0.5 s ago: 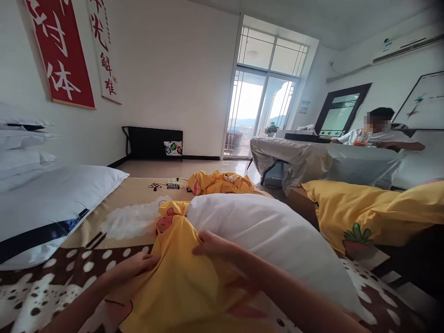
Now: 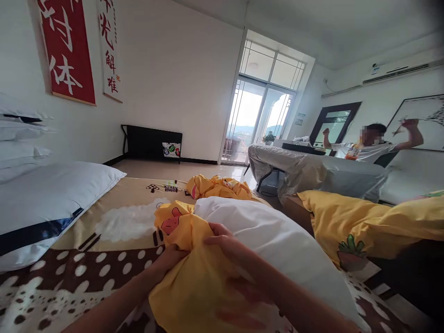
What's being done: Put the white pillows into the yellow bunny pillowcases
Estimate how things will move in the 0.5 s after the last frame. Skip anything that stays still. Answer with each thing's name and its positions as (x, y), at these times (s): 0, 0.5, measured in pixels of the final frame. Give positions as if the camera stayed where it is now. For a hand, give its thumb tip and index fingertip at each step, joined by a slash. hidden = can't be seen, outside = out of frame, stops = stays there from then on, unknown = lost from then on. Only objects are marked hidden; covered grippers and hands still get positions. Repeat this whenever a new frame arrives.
yellow bunny pillowcase: (194, 277) (179, 246)
left hand: (191, 251)/(192, 252) (162, 209)/(161, 211)
right hand: (205, 241)/(200, 228) (220, 245)/(216, 242)

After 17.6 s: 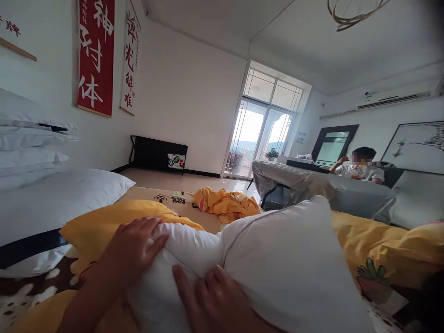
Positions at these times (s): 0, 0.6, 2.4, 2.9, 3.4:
white pillow: (260, 268) (243, 273) hidden hidden (268, 230)
yellow bunny pillowcase: (111, 245) (98, 261) (177, 225) (183, 219) (194, 224)
left hand: (164, 233)/(163, 220) (161, 241)/(163, 240) (222, 238)/(227, 236) (141, 197)/(131, 186) (167, 213)/(162, 215)
right hand: (190, 296)/(176, 269) (180, 264)/(174, 229) unknown

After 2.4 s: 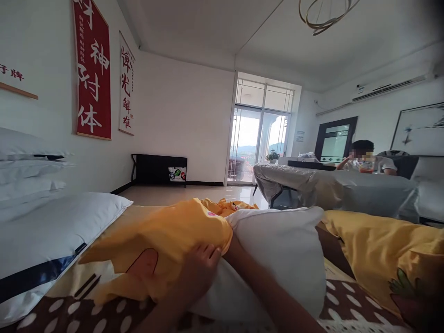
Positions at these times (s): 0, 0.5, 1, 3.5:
yellow bunny pillowcase: (163, 250) (172, 241) (179, 247) (195, 236)
left hand: (215, 260)/(221, 257) (122, 222)/(114, 210) (147, 239)/(144, 240) unknown

